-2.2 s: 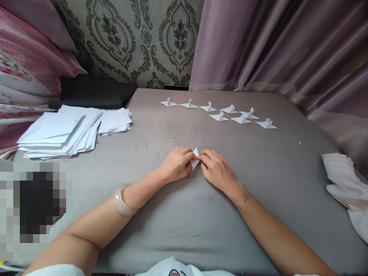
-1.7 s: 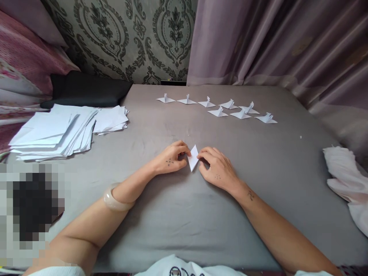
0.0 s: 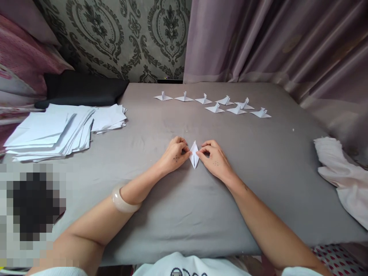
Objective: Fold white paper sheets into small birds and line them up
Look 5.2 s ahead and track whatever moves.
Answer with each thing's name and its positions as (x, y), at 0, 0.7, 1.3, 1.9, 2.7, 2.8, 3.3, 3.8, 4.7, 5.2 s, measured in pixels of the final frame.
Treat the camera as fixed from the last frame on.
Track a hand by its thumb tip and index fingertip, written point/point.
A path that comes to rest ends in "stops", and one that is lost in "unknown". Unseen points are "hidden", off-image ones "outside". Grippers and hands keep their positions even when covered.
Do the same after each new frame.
white folded paper bird: (194, 155) (195, 152) (195, 155) (196, 154) (201, 143) (201, 144) (199, 150) stops
left hand: (190, 153)/(188, 155) (189, 163)/(195, 159) (184, 165)/(189, 164) (192, 148)/(187, 154) (196, 151)/(195, 149) (198, 154)/(196, 150) (199, 152)/(195, 149) (200, 153)/(197, 153) (201, 156)/(196, 154) (199, 152)/(193, 147)
right hand: (198, 152)/(198, 155) (205, 161)/(193, 154) (207, 163)/(197, 160) (207, 157)/(200, 156) (206, 153)/(205, 150) (206, 151)/(204, 150) (204, 151)/(201, 151) (203, 153)/(201, 153) (199, 156)/(197, 153) (200, 153)/(202, 144)

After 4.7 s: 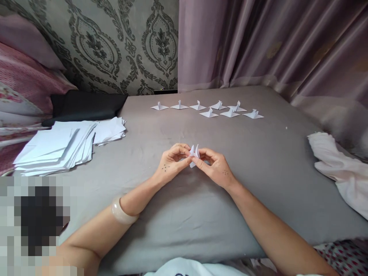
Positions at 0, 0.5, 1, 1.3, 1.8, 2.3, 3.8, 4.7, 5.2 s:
left hand: (195, 159)/(191, 158) (193, 155)/(188, 151) (193, 155)/(190, 149) (193, 154)/(187, 149) (192, 154)/(188, 155) (192, 153)/(188, 155) (194, 155)/(195, 152) (198, 159)/(198, 160) (198, 160)/(198, 163)
right hand: (194, 159)/(192, 156) (194, 156)/(197, 148) (196, 155)/(202, 150) (196, 155)/(198, 155) (197, 154)/(195, 154) (197, 155)/(197, 157) (197, 156)/(201, 151) (199, 154)/(204, 148) (199, 153)/(200, 150)

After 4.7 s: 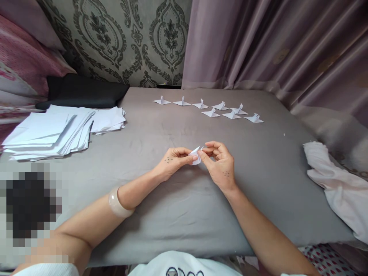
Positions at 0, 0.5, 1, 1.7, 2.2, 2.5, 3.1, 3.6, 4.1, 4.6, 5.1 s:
left hand: (198, 157)/(198, 158) (199, 158)/(197, 161) (198, 159)/(199, 160) (198, 158)/(197, 164) (192, 150)/(193, 154) (192, 152)/(191, 150) (185, 156)/(191, 155) (187, 156)/(189, 158) (188, 154)/(187, 158) (188, 155)/(186, 158) (188, 155)/(193, 157)
right hand: (200, 152)/(205, 146) (200, 151)/(202, 148) (196, 156)/(196, 157) (198, 151)/(194, 156) (194, 152)/(192, 155) (196, 153)/(195, 155) (197, 157)/(191, 155) (197, 157)/(193, 158) (196, 154)/(195, 157) (195, 155)/(197, 159) (198, 155)/(198, 153)

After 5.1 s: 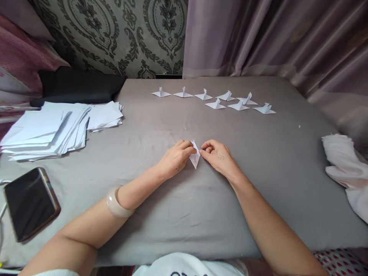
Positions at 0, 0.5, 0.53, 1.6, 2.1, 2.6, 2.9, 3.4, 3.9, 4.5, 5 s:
white folded paper bird: (195, 155) (194, 154) (194, 154) (194, 155) (198, 158) (194, 144) (192, 147) (194, 150) (191, 150) stops
left hand: (190, 152)/(196, 155) (185, 157)/(193, 159) (184, 157)/(192, 159) (191, 151)/(189, 153) (199, 153)/(194, 148) (197, 150)/(195, 147) (195, 149)/(194, 148) (190, 152)/(192, 153) (189, 157)/(189, 158) (186, 153)/(184, 158) (186, 153)/(183, 157)
right hand: (201, 151)/(201, 149) (202, 158)/(194, 154) (202, 158)/(194, 154) (204, 157)/(197, 156) (201, 150)/(200, 153) (202, 149)/(206, 147) (197, 151)/(200, 146) (203, 152)/(196, 152) (197, 157)/(194, 157) stops

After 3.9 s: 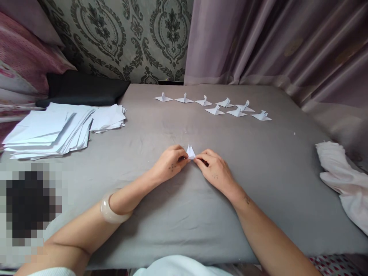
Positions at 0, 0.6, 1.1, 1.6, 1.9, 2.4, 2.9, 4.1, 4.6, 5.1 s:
white folded paper bird: (190, 153) (190, 153) (190, 153) (190, 153) (191, 152) (190, 153) (190, 153) (189, 164) stops
left hand: (188, 159)/(188, 161) (186, 155)/(184, 161) (186, 156)/(183, 160) (185, 156)/(184, 157) (186, 159)/(190, 160) (178, 169)/(185, 166) (174, 156)/(183, 159) (181, 163)/(186, 158) (183, 164)/(189, 161) (185, 160)/(189, 161)
right hand: (196, 160)/(194, 161) (195, 155)/(195, 159) (194, 156)/(195, 160) (194, 156)/(196, 159) (196, 156)/(191, 155) (201, 165)/(191, 160) (204, 161)/(195, 157) (192, 169)/(195, 164) (192, 167)/(193, 158) (193, 163)/(190, 163)

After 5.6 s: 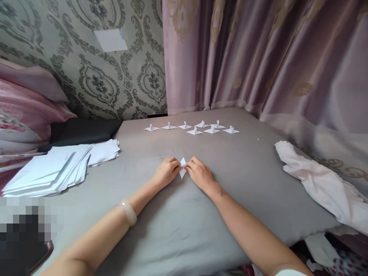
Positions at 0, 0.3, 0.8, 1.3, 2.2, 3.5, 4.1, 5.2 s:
left hand: (181, 167)/(181, 169) (181, 166)/(180, 170) (176, 170)/(179, 166) (171, 167)/(175, 159) (184, 167)/(184, 168) (183, 167)/(185, 170) stops
right hand: (187, 168)/(185, 169) (186, 168)/(185, 168) (193, 169)/(187, 164) (193, 166)/(188, 162) (190, 168)/(186, 166) (183, 163)/(188, 169) (182, 166)/(186, 169) (186, 167)/(190, 169)

